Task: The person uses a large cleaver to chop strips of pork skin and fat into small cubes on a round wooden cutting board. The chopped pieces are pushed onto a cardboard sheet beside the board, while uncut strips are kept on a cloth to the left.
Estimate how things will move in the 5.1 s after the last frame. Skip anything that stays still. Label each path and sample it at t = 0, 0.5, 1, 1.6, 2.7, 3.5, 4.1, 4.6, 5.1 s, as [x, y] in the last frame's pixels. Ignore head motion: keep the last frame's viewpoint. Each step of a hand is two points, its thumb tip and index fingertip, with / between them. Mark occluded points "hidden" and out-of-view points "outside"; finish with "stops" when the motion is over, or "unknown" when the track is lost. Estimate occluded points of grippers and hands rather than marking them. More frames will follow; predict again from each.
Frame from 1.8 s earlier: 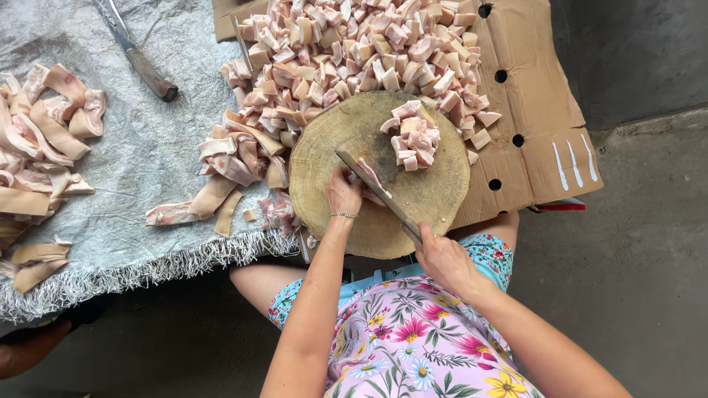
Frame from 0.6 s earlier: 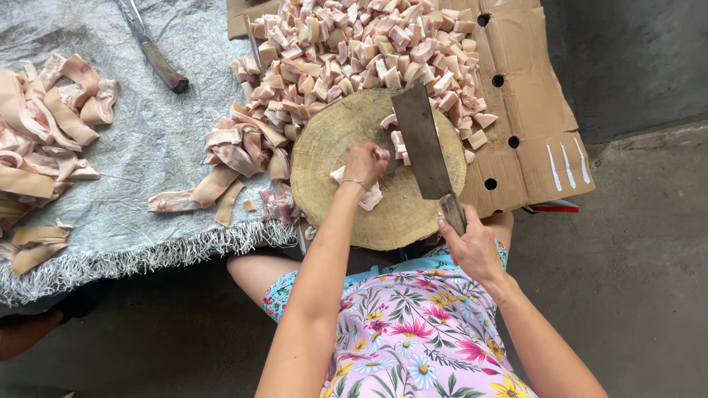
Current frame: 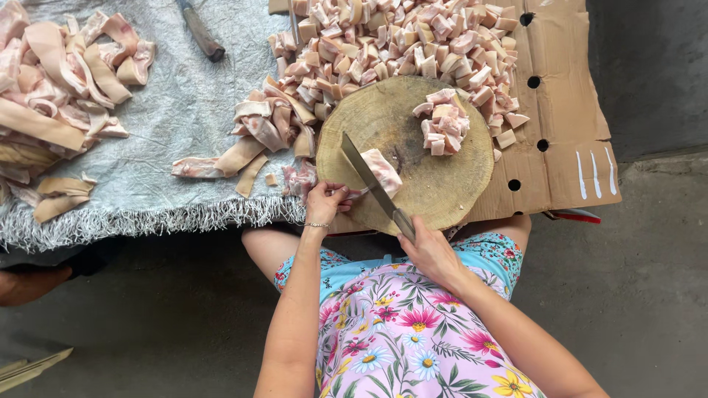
large cleaver: [378, 188] [360, 155] [351, 205] [328, 193] [372, 155] [429, 147] [432, 149] [387, 179] [411, 156]
short pork fat strip: [382, 172] [383, 169] [383, 169] [383, 169] hidden [388, 169] [386, 167] [386, 161] [389, 156]
reddish meat trimming: [350, 195] [330, 198] [333, 203] [325, 206] [306, 170] hidden hidden hidden hidden
left hand: [344, 188]/[342, 186] [320, 193]/[327, 194] [332, 190]/[329, 194] [330, 196]/[328, 191] [309, 172]/[306, 162] [372, 155]/[365, 127] [379, 165]/[374, 157] [371, 167]/[374, 170] [378, 149]/[371, 144]
right hand: [401, 235]/[412, 225] [384, 203]/[397, 186] [391, 247]/[397, 228] [373, 228]/[373, 213] [396, 202]/[397, 200] [441, 198]/[457, 189] [445, 197]/[460, 191] [421, 228]/[433, 210] [428, 210]/[442, 195]

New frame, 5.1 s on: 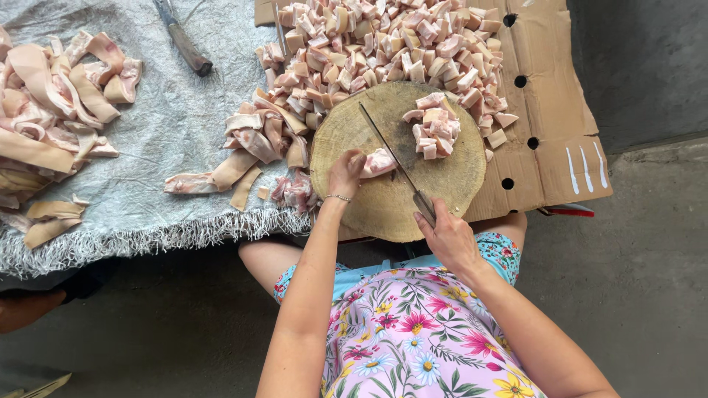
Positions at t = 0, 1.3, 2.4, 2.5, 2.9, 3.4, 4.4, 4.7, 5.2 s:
large cleaver: [397, 164] [402, 136] [382, 170] [387, 175] [359, 158] [399, 173] [358, 153] [384, 160] [471, 143]
short pork fat strip: [376, 164] [363, 175] [362, 179] [363, 180] [366, 178] [366, 174] [363, 175] [359, 186] hidden
left hand: [365, 158]/[357, 153] [349, 176]/[346, 171] [352, 179]/[347, 173] [353, 179]/[347, 174] [355, 185]/[356, 177] [358, 175]/[354, 169] [369, 176]/[363, 173] [358, 182]/[349, 174] [423, 164]/[402, 116]
right hand: [418, 217]/[430, 200] [424, 193]/[434, 187] [408, 221]/[424, 213] [413, 224]/[429, 217] [378, 195]/[391, 185] [421, 223]/[435, 224] [383, 204]/[396, 195] [414, 204]/[422, 207] [471, 196]/[481, 202]

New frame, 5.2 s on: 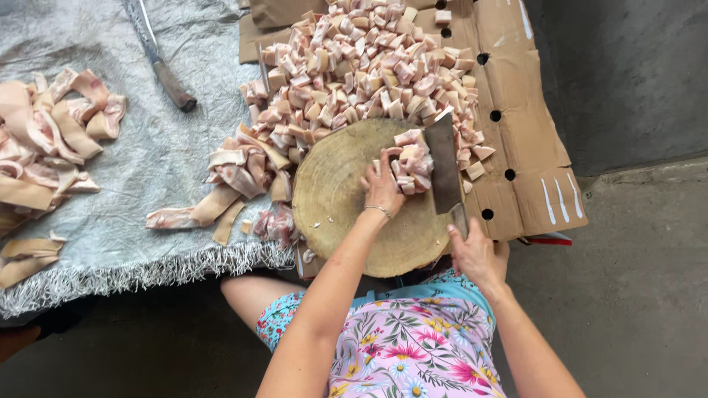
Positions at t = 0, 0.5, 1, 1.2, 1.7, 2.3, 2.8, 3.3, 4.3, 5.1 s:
large cleaver: [447, 175] [407, 125] [439, 158] [438, 172] [438, 166] [422, 179] [427, 172] [416, 171] [396, 135] [371, 190]
small heap of pork cubes: [412, 161] [378, 100] hidden hidden hidden hidden hidden hidden hidden hidden
thin pork skin strip: [227, 158] [227, 158] [227, 158] [227, 158] [227, 158] [226, 159] [316, 201] [382, 192] [371, 189] [368, 194]
left hand: [404, 192]/[381, 147] [383, 121]/[368, 94] [389, 212]/[397, 184] [379, 180]/[387, 167] [274, 74]/[273, 67] [229, 166]/[228, 158] [315, 188]/[317, 191] [360, 202]/[349, 192] [357, 193]/[354, 189] [356, 192]/[355, 188]
right hand: [450, 226]/[460, 231] [413, 176]/[420, 177] [449, 217]/[461, 210] [444, 227]/[457, 219] [445, 221]/[459, 218] [430, 230]/[446, 229] [431, 223]/[447, 213] [423, 216]/[439, 208] [410, 219]/[422, 206] [390, 238]/[405, 224]

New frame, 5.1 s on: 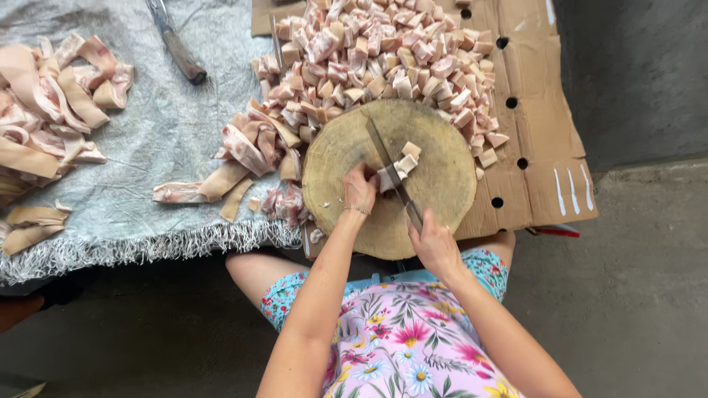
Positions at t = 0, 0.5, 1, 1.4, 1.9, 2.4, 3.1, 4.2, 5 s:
large cleaver: [393, 172] [391, 175] [422, 172] [435, 161] [439, 156] [438, 157] [439, 157] [445, 157] [409, 168]
thick pink pork fat strip: [244, 149] [244, 149] [228, 157] [284, 151] [392, 173] [383, 180] [389, 178] [417, 165] [402, 166]
left hand: [375, 175]/[373, 171] [275, 169]/[269, 163] [258, 156]/[250, 159] [304, 158]/[309, 154] [387, 175]/[388, 164] [406, 159]/[400, 160] [380, 180]/[369, 172] [389, 161]/[391, 159] [382, 164]/[379, 163]
right hand: [408, 222]/[424, 208] [418, 231]/[429, 225] [438, 222]/[454, 213] [441, 208]/[457, 207] [446, 205]/[462, 201] [445, 208]/[461, 203] [445, 208]/[459, 202] [453, 207]/[462, 204] [432, 221]/[442, 209]

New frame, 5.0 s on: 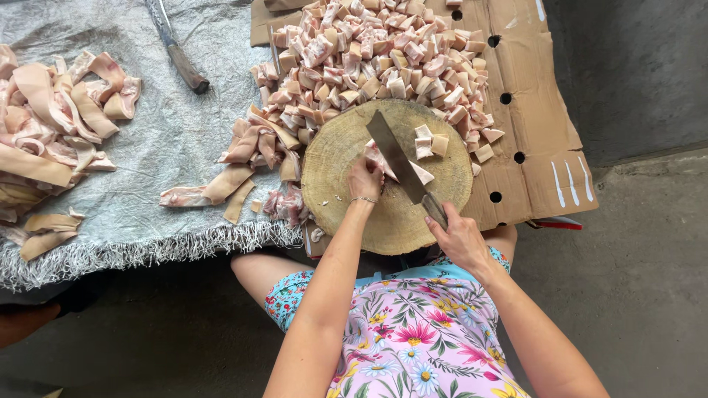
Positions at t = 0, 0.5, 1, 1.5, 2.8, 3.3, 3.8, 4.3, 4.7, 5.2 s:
large cleaver: [403, 168] [379, 181] [352, 138] [423, 130] [378, 180] [349, 174] [326, 138] [368, 149] [435, 174] [452, 170]
thick pink pork fat strip: [396, 166] [390, 178] [394, 164] [394, 164] [388, 170] [370, 156] [368, 159] [368, 159] [368, 159] [383, 163]
left hand: [378, 165]/[375, 164] [366, 177]/[364, 175] [324, 190]/[323, 188] [274, 198]/[267, 184] [349, 173]/[348, 171] [340, 178]/[338, 174] [328, 185]/[326, 184] [273, 205]/[274, 199] [287, 162]/[289, 154] [396, 161]/[391, 150]
right hand: [428, 219]/[438, 207] [406, 227]/[418, 217] [369, 175]/[385, 166] [431, 191]/[438, 191] [399, 233]/[407, 232] [374, 223]/[387, 213] [344, 179]/[359, 173] [393, 204]/[401, 198] [448, 226]/[460, 220] [454, 223]/[467, 227]

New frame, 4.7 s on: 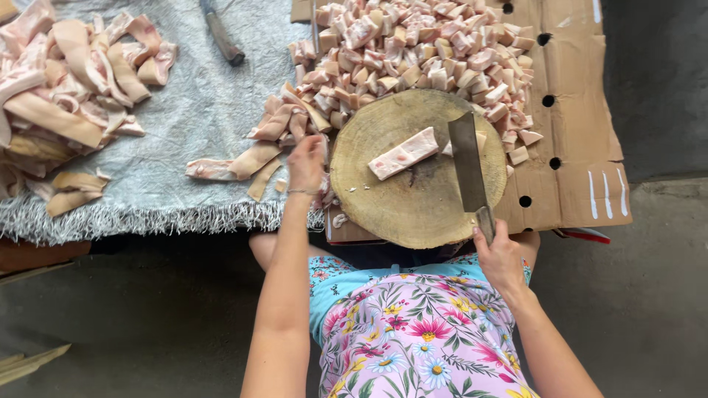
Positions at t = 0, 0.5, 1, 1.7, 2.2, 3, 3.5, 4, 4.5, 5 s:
large cleaver: [469, 174] [488, 172] [474, 173] [436, 148] [423, 159] [435, 158] [423, 166] [434, 122] [437, 159] [431, 118]
thick pink pork fat strip: [404, 153] [416, 157] [408, 160] [394, 167] [400, 173] [402, 171] [404, 175] [406, 170] [389, 163] [407, 167]
left hand: [319, 146]/[320, 138] [429, 157]/[425, 144] [387, 167]/[383, 158] [372, 171]/[370, 160] [378, 173]/[377, 164] [389, 175]/[387, 164] [393, 173]/[389, 164] [396, 169]/[389, 164] [396, 166]/[376, 154] [400, 184]/[391, 145]
right hand: [477, 228]/[489, 223] [484, 225]/[495, 231] [478, 226]/[487, 224] [451, 199]/[462, 195] [437, 204]/[453, 196] [449, 209]/[462, 203] [436, 213]/[453, 208] [437, 202]/[452, 197] [449, 215]/[462, 216] [447, 201]/[463, 186]

